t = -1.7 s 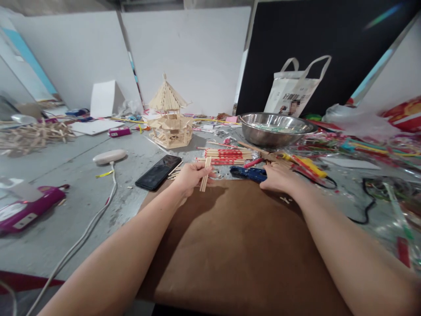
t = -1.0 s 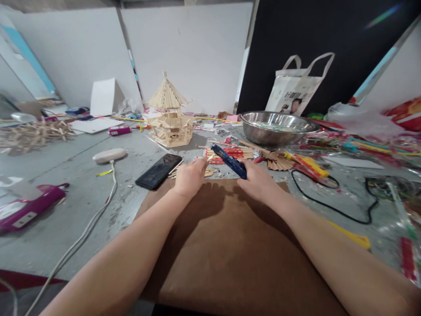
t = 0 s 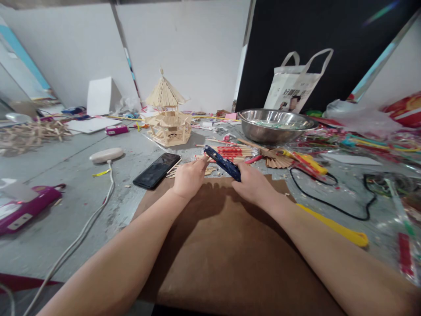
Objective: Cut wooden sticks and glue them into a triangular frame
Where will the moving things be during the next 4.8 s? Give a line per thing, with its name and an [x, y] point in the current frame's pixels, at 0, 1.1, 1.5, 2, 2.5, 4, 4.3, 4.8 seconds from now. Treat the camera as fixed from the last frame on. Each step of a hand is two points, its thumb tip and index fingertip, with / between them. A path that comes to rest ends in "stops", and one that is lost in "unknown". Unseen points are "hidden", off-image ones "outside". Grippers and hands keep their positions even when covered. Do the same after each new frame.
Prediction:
blue-handled cutting pliers: [225, 164] [225, 165] [228, 164] [224, 165] [226, 165] [224, 167] [225, 167] [244, 159]
left hand: [207, 163]/[207, 157] [209, 166]/[205, 168] [199, 166]/[199, 155] [210, 161]/[211, 163] [215, 160]/[217, 161] [215, 161]/[214, 168] [215, 162]/[214, 169] [214, 169]/[211, 176]
right hand: [236, 179]/[234, 171] [235, 179]/[236, 174] [237, 176]/[240, 172] [232, 179]/[235, 174] [233, 177]/[235, 173] [233, 178]/[235, 174] [230, 176]/[235, 175] [240, 167]/[256, 164]

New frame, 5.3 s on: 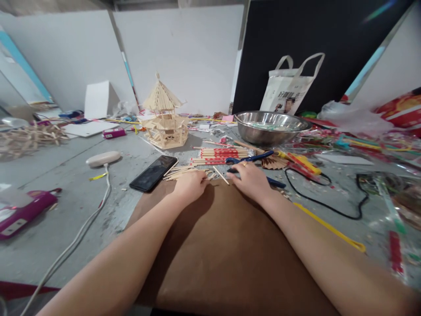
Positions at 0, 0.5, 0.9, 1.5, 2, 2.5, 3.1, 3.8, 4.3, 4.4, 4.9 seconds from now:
thin wooden stick: [208, 176] [206, 183] [215, 193] hidden hidden hidden hidden [198, 192] stops
thin wooden stick: [205, 182] [205, 182] [205, 182] [205, 182] [205, 182] [205, 182] [205, 182] [215, 194] [219, 188] stops
left hand: [208, 180]/[205, 184] [206, 184]/[203, 186] [214, 198]/[212, 201] [212, 183]/[208, 185] [220, 181]/[214, 181] [216, 179]/[213, 180] [215, 186]/[214, 186] [203, 188]/[202, 190] [207, 191]/[201, 194] [207, 192]/[202, 193] [204, 191]/[202, 191]
right hand: [230, 174]/[233, 170] [231, 176]/[232, 179] [226, 180]/[227, 183] [227, 182]/[228, 184] [232, 181]/[233, 182] [231, 182]/[232, 182] [222, 187]/[221, 187] [223, 194]/[225, 195] [226, 190]/[227, 191] stops

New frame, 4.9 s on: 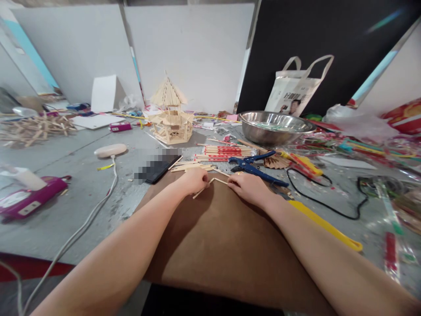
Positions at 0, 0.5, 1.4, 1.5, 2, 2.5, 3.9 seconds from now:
left hand: [207, 185]/[206, 185] [207, 185]/[206, 185] [206, 185]/[212, 180] stops
right hand: [230, 184]/[229, 186] [230, 184]/[228, 185] [229, 183]/[227, 184] [229, 183]/[227, 185] [229, 182]/[227, 184] [240, 186]/[236, 186] [237, 183]/[233, 185]

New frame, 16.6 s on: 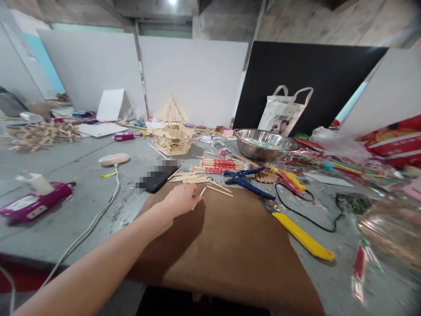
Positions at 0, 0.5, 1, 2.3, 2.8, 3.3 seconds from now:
yellow hot glue gun: [292, 180] [292, 180] [292, 180] [292, 180] [285, 174] [301, 151]
thin wooden stick: [199, 198] [199, 198] [203, 192] stops

